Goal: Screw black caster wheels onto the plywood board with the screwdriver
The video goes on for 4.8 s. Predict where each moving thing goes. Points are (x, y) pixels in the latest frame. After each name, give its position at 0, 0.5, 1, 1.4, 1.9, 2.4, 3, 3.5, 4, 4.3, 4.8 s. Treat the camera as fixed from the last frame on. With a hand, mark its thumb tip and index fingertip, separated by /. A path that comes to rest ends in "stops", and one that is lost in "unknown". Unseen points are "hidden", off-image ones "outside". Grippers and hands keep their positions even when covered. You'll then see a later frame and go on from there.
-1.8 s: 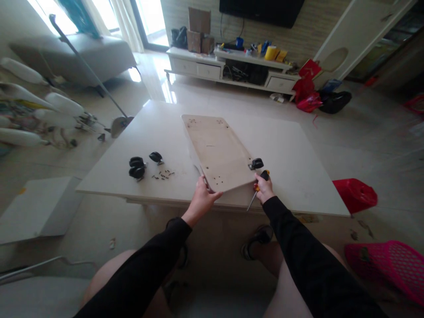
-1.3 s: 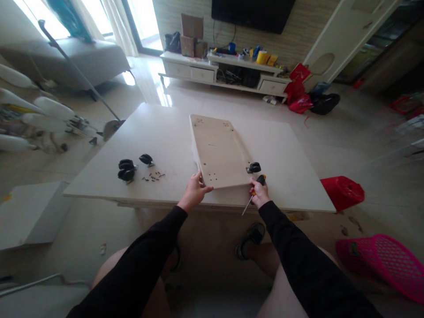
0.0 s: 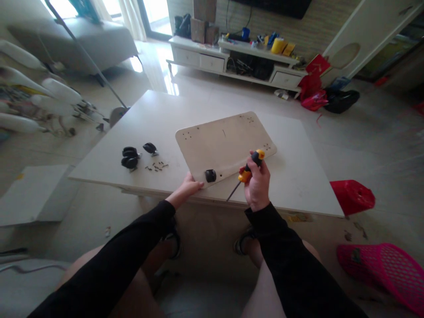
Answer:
yellow and black screwdriver: (249, 169) (235, 155) (224, 161) (213, 166) (218, 166) (220, 166) (217, 167) (208, 161) (206, 159) (204, 157) (203, 155)
black caster wheel: (211, 173) (203, 174) (204, 170) (204, 170) (205, 171) (205, 170) (203, 173) stops
right hand: (247, 157)/(250, 153) (229, 151)/(237, 146) (215, 162)/(224, 151) (205, 173)/(211, 158) (209, 169)/(218, 158) (211, 168)/(220, 158) (208, 172)/(218, 159) (200, 166)/(211, 147) (196, 164)/(207, 143) (195, 163)/(208, 138) (198, 163)/(210, 140)

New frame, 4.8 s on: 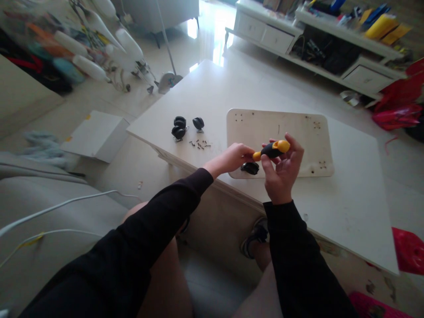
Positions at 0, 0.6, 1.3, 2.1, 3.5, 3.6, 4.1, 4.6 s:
left hand: (253, 160)/(254, 164) (254, 159)/(254, 162) (237, 166)/(242, 168) (241, 164)/(241, 168) stops
right hand: (259, 158)/(285, 135) (256, 156)/(277, 142) (261, 154)/(281, 142) (269, 156)/(291, 143) (262, 156)/(295, 143) (259, 154)/(298, 144) (265, 155)/(301, 144) (269, 157)/(303, 141)

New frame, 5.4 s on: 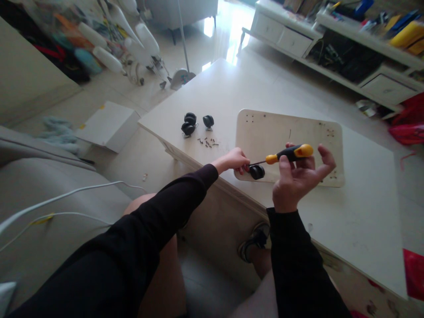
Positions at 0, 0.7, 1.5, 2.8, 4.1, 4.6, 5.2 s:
yellow and black screwdriver: (286, 155) (285, 159) (287, 157) (304, 155) (325, 162) (297, 171) (297, 173)
left hand: (248, 164)/(249, 170) (248, 164)/(249, 170) (248, 164)/(249, 170) (246, 165)/(250, 165) (221, 135)/(221, 132) (245, 164)/(251, 159) (249, 168)/(255, 163)
right hand: (279, 160)/(318, 149) (275, 160)/(322, 153) (275, 157)/(322, 153) (301, 162)/(340, 156) (325, 166)/(373, 165) (289, 178)/(328, 173) (287, 179)/(329, 176)

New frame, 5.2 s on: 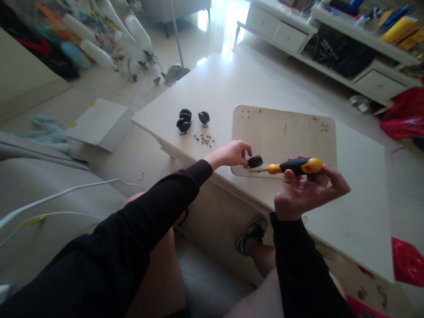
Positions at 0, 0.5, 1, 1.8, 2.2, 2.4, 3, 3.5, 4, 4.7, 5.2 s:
yellow and black screwdriver: (291, 166) (279, 165) (277, 163) (278, 160) (279, 161) (280, 163) (281, 164) (280, 159) (282, 160) (286, 168) (296, 171)
left hand: (245, 163)/(251, 159) (244, 163)/(247, 165) (251, 164)/(258, 162) (259, 167)/(259, 171) (261, 170)/(259, 171) (262, 172)/(257, 170) (260, 170)/(260, 172) (258, 168)/(259, 169) (261, 168)/(261, 169) (260, 164)/(260, 164) (240, 164)/(242, 163)
right hand: (282, 172)/(321, 167) (267, 171)/(304, 166) (268, 172)/(298, 162) (264, 167)/(299, 156) (262, 166)/(297, 155) (261, 166)/(295, 156) (262, 164)/(293, 155) (266, 165)/(298, 156) (266, 163)/(305, 156) (269, 161)/(296, 154) (280, 161)/(308, 161)

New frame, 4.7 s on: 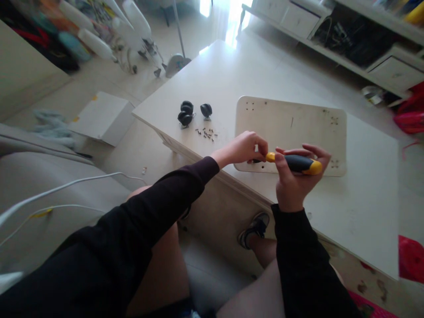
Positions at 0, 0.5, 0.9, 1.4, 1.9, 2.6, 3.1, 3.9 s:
yellow and black screwdriver: (292, 163) (303, 166) (306, 162) (290, 162) (286, 158) stops
left hand: (264, 159)/(264, 158) (243, 159)/(245, 158) (243, 159)/(251, 156) (241, 157)/(246, 160) (241, 162)/(248, 162) (241, 165)/(247, 166) stops
right hand: (274, 155)/(304, 148) (286, 156)/(317, 156) (286, 158)/(328, 158) (268, 162)/(306, 155) (269, 161)/(300, 145) (281, 165)/(308, 148) (278, 163)/(309, 156) (277, 163)/(310, 152)

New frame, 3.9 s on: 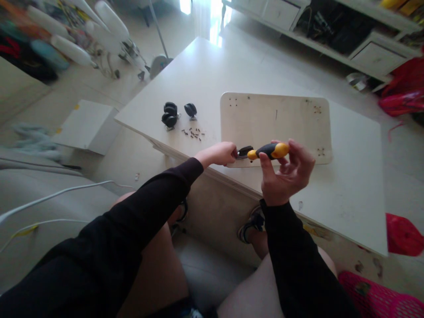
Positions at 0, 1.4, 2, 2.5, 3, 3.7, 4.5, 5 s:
right hand: (259, 157)/(287, 143) (256, 157)/(287, 146) (260, 161)/(289, 144) (263, 162)/(287, 144) (257, 159)/(285, 143) (264, 163)/(297, 134) (262, 161)/(298, 137) (260, 156)/(301, 133)

